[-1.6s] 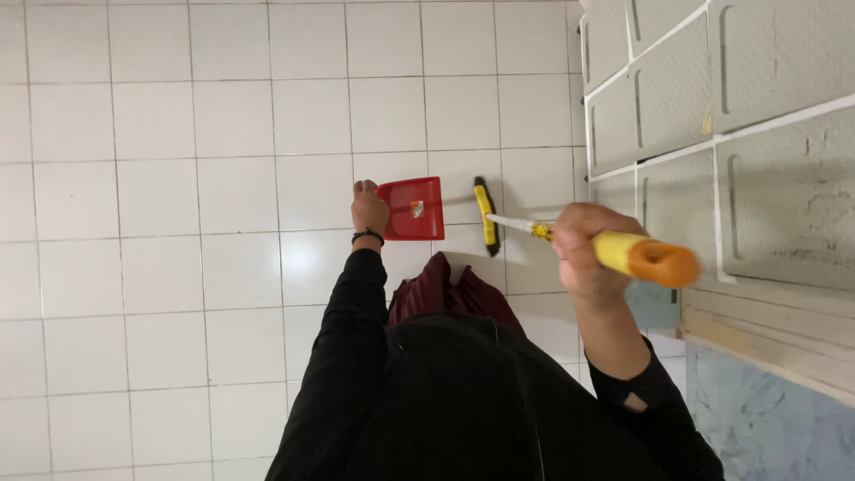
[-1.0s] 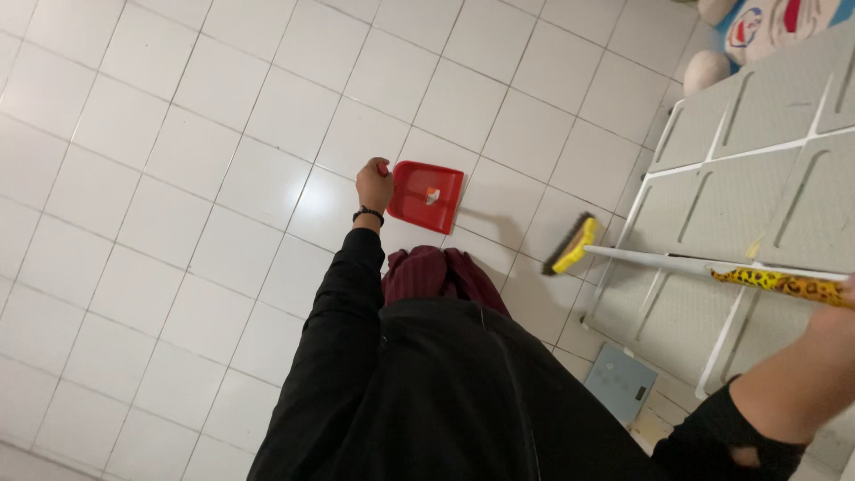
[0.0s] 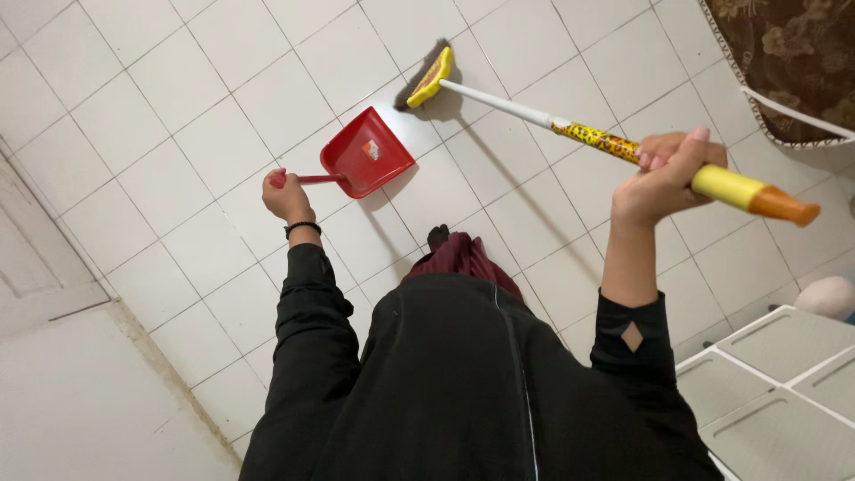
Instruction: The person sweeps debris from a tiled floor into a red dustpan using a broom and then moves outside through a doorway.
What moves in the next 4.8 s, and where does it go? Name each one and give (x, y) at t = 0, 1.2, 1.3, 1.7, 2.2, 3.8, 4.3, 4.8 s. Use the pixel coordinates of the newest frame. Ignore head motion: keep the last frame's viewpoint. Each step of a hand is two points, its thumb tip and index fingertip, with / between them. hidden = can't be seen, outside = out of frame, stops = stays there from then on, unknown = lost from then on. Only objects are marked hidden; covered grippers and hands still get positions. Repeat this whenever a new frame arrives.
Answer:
red long-handled dustpan: (366, 155) (365, 132) (362, 114) (362, 49) outside outside outside outside
yellow broom with leopard-print handle: (553, 124) (536, 24) (517, 5) outside outside outside outside outside
yellow and orange broom handle cap: (752, 195) (674, 85) (624, 65) outside hidden hidden outside outside
left hand: (289, 177)/(283, 170) (279, 168)/(271, 163) (281, 154)/(273, 149) (277, 121)/(265, 119) (244, 45)/(236, 44) outside outside outside
right hand: (718, 135)/(699, 162) (617, 35)/(598, 46) (567, 16)/(549, 33) outside outside outside outside outside

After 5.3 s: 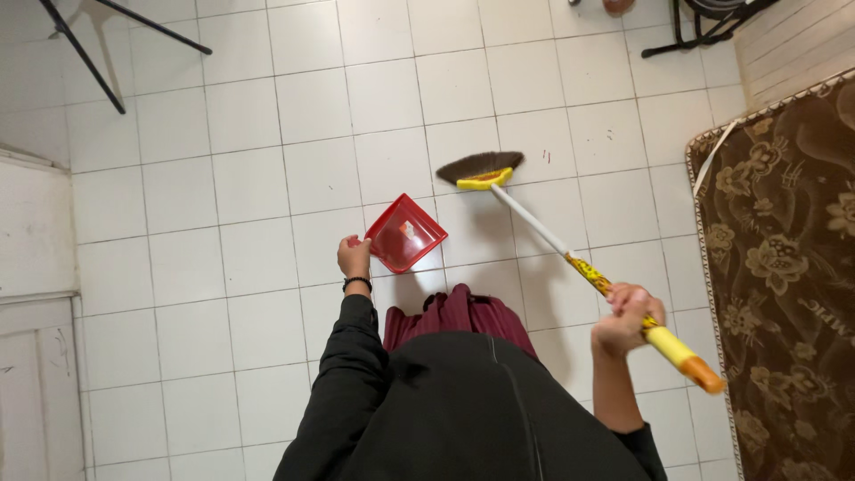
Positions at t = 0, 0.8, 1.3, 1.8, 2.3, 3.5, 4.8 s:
red long-handled dustpan: (403, 234) (413, 188) (441, 159) (451, 145) (437, 129) (433, 111) (433, 111)
yellow broom with leopard-print handle: (568, 257) (616, 110) (733, 44) outside outside hidden outside
yellow and orange broom handle cap: (683, 358) (707, 168) outside outside outside hidden hidden
left hand: (368, 239)/(356, 236) (378, 199)/(372, 196) (399, 165)/(394, 164) (412, 127)/(409, 128) (406, 93)/(402, 96) (765, 63)/(794, 30) outside
right hand: (642, 291)/(634, 306) (663, 119)/(653, 128) outside outside outside unknown

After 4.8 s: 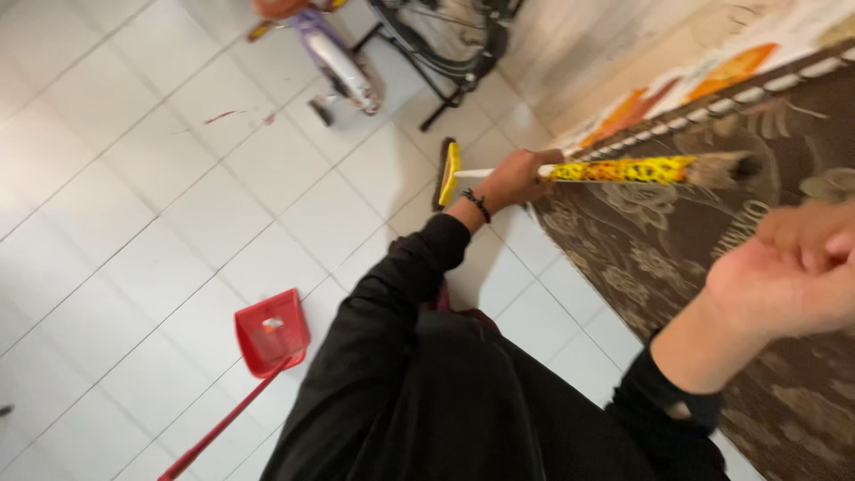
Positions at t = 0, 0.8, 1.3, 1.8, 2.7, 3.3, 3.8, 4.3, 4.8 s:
yellow broom with leopard-print handle: (550, 172) (591, 116) (596, 92) (586, 95) (583, 90) (529, 118) (478, 88) (362, 99) (300, 9)
yellow and orange broom handle cap: hidden outside outside outside (712, 86) (742, 37) outside (492, 6) outside
left hand: (544, 186)/(555, 167) (581, 152)/(596, 133) (587, 128)/(597, 111) (582, 126)/(595, 106) (569, 116)/(570, 100) (493, 145)/(485, 145) (478, 116)/(474, 116) (362, 124)/(357, 125) (332, 54)/(324, 38)
right hand: outside/(815, 278) (826, 16)/(734, 49) outside outside (609, 45)/(612, 62) (570, 67)/(569, 86) (512, 4)/(520, 21) (356, 48)/(362, 57) outside

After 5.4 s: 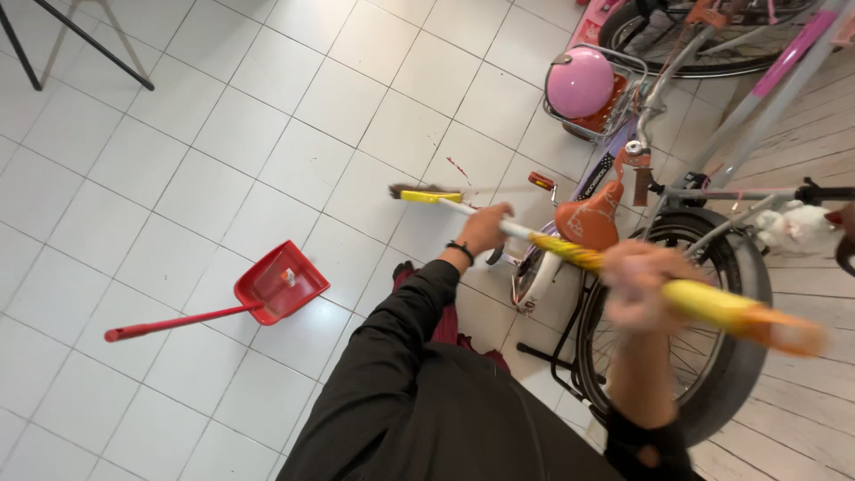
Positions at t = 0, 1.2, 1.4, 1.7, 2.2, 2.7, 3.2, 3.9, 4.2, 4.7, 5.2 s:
yellow broom with leopard-print handle: (530, 237) (592, 111) (579, 106) (512, 97) (503, 104) (433, 115) (309, 268) (308, 246) (324, 209) (315, 242) outside
yellow and orange broom handle cap: (741, 317) (775, 36) (784, 80) (669, 143) outside (657, 41) (363, 59) (325, 65) (382, 192) (284, 279) (198, 356)
left hand: (510, 234)/(509, 217) (583, 147)/(585, 137) (552, 134)/(556, 130) (487, 114)/(486, 106) (483, 146)/(486, 135) (426, 136)/(418, 133) (330, 307)/(324, 299) (345, 243)/(345, 248) (355, 182)/(355, 179) (339, 239)/(331, 231) (230, 454)/(216, 463)
right hand: (638, 261)/(640, 275) (680, 6)/(692, 8) (675, 32)/(682, 29) (599, 68)/(609, 78) outside (492, 62)/(516, 66) (284, 142)/(295, 149) (243, 180)/(269, 191) (282, 246)/(298, 242) (267, 99)/(327, 122) (141, 467)/(151, 466)

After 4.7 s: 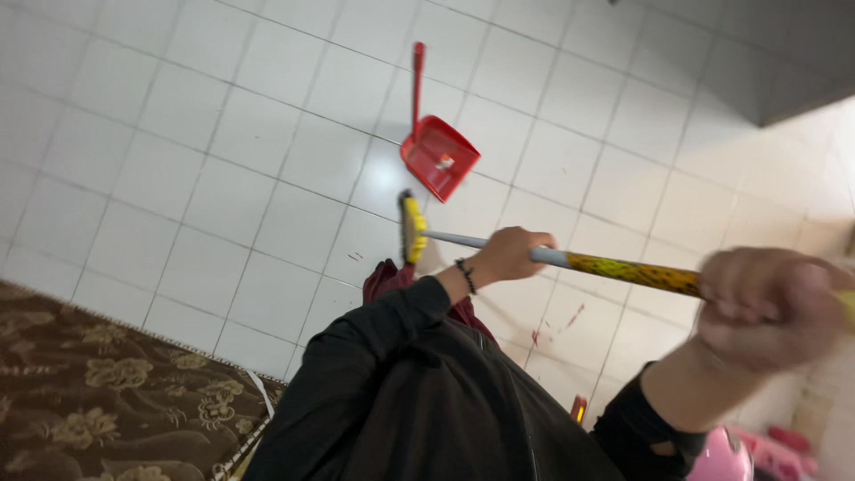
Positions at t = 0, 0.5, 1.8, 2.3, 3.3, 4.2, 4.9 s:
yellow broom with leopard-print handle: (568, 261) (281, 153) outside outside outside outside outside
yellow and orange broom handle cap: (508, 219) (414, 139) outside outside outside outside outside
left hand: (546, 259)/(553, 250) (300, 162)/(292, 153) outside outside outside outside outside
right hand: (805, 279)/(769, 324) (329, 126)/(329, 134) outside outside outside outside outside

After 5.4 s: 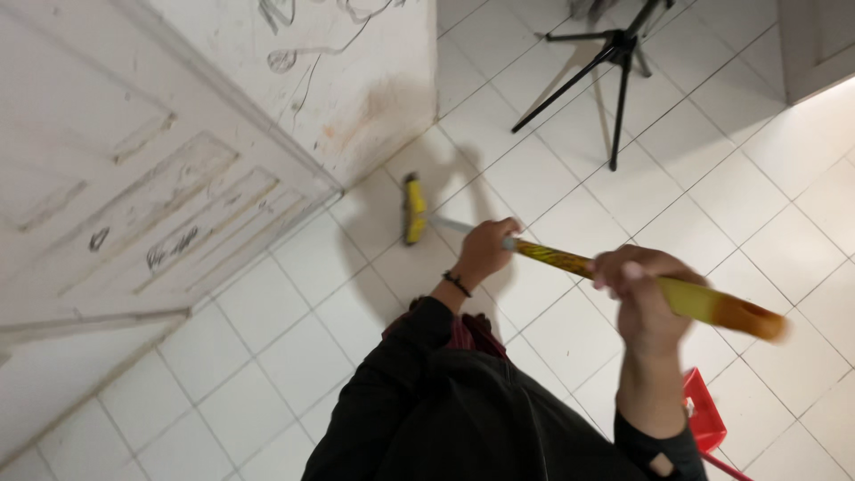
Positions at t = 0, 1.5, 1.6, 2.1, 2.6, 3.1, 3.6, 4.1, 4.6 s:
yellow broom with leopard-print handle: (517, 246) (572, 31) (591, 41) (615, 6) (596, 38) (658, 84) (725, 145) (735, 212) (783, 310)
yellow and orange broom handle cap: (721, 310) (618, 124) (661, 125) (729, 112) (616, 137) (694, 183) (854, 307) (753, 324) hidden
left hand: (511, 243)/(518, 234) (559, 63)/(559, 58) (582, 72)/(574, 70) (585, 65)/(591, 66) (568, 84)/(574, 88) (633, 143)/(630, 150) (686, 173)/(690, 174) (688, 241)/(694, 246) (718, 321)/(748, 329)
right hand: (630, 264)/(626, 288) (613, 46)/(613, 41) (652, 37)/(644, 33) outside (652, 7)/(644, 10) (732, 32)/(729, 29) outside (844, 221)/(837, 235) outside

